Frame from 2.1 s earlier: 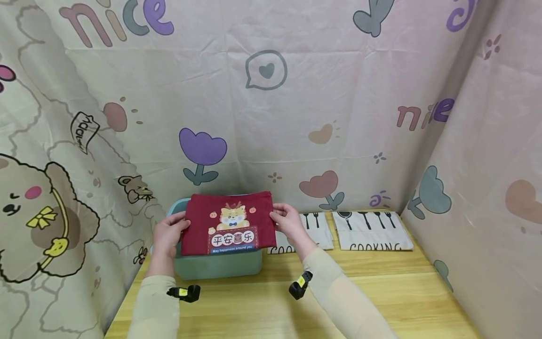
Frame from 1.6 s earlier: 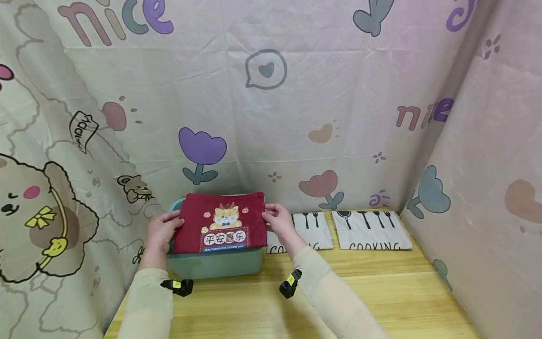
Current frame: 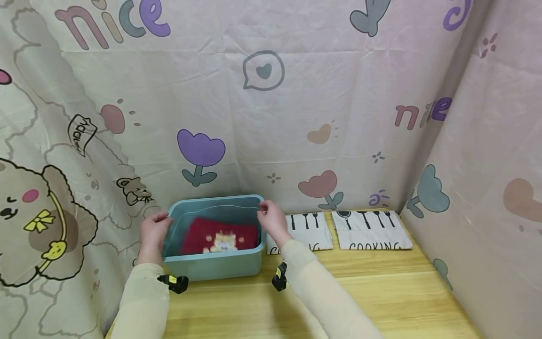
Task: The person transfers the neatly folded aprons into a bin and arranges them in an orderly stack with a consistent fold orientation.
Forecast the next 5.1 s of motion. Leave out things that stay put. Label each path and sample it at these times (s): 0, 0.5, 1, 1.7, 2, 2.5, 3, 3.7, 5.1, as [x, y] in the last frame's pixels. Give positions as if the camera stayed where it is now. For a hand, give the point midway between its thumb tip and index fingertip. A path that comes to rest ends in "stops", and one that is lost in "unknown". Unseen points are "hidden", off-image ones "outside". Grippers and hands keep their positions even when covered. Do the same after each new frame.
left hand: [161, 218] [167, 223] [171, 227] [181, 228] [184, 229] [191, 231] [206, 237] [223, 244] [260, 258]
right hand: [253, 210] [259, 209] [265, 214] [276, 223] [282, 227] [291, 238] [298, 245] [299, 250] [304, 262]

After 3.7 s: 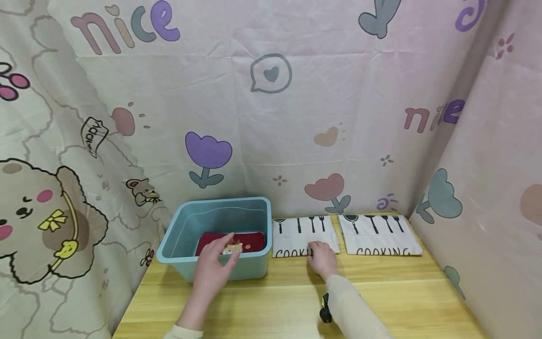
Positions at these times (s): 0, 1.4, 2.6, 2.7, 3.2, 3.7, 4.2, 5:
white folded COOKING apron: [305, 236] [305, 236] [315, 264] [316, 266] [317, 270] stops
left hand: [229, 246] [265, 261] [278, 266] [278, 266] stops
right hand: [305, 253] [310, 266] [319, 288] [320, 289] [321, 295] [321, 297] [322, 285] [342, 266]

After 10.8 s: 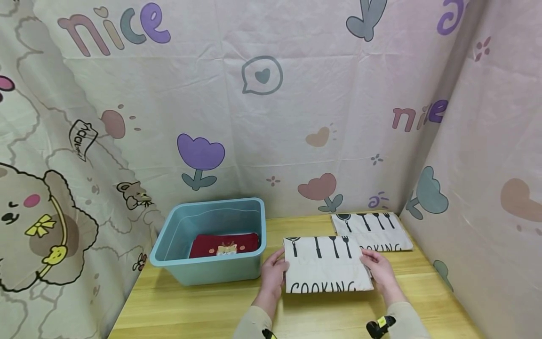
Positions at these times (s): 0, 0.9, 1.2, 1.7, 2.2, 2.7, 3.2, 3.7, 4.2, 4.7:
white folded COOKING apron: [326, 264] [330, 253] [328, 249] [322, 244] [311, 241] [300, 238] [288, 239] [274, 239] [260, 236] [249, 234]
left hand: [281, 259] [283, 246] [281, 242] [274, 236] [262, 233] [249, 230] [237, 232] [222, 232] [208, 230] [196, 228]
right hand: [358, 257] [362, 247] [361, 243] [357, 238] [347, 233] [338, 229] [327, 229] [312, 228] [299, 226] [288, 223]

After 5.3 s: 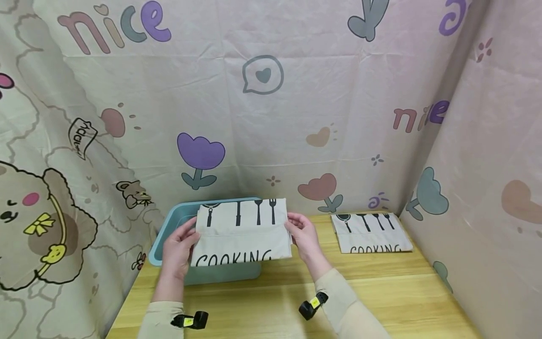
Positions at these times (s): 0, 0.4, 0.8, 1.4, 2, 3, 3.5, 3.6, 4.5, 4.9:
white folded COOKING apron: [241, 232] [236, 230] [230, 226] [220, 224] [216, 226] [213, 226] [222, 244] stops
left hand: [189, 227] [183, 225] [177, 221] [169, 220] [168, 222] [165, 223] [159, 224] [159, 225] [162, 231] [173, 235]
right hand: [280, 220] [274, 218] [268, 214] [256, 211] [252, 214] [248, 214] [252, 211] [252, 211] [269, 223] [303, 232]

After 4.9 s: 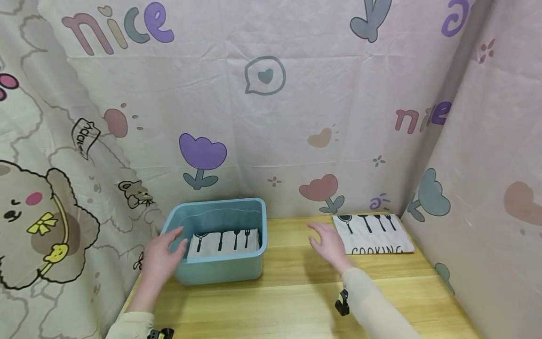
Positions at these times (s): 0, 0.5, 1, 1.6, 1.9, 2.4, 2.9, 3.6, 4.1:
white folded COOKING apron: [373, 234] [373, 234] [373, 234] [370, 237] [367, 240] [359, 248] [343, 258] [327, 269] [326, 269]
left hand: [175, 236] [192, 242] [214, 254] [239, 265] [259, 272] [277, 278] [278, 276] [274, 274] [275, 270]
right hand: [304, 233] [333, 243] [341, 252] [342, 258] [340, 263] [328, 271] [308, 281] [290, 294] [307, 276]

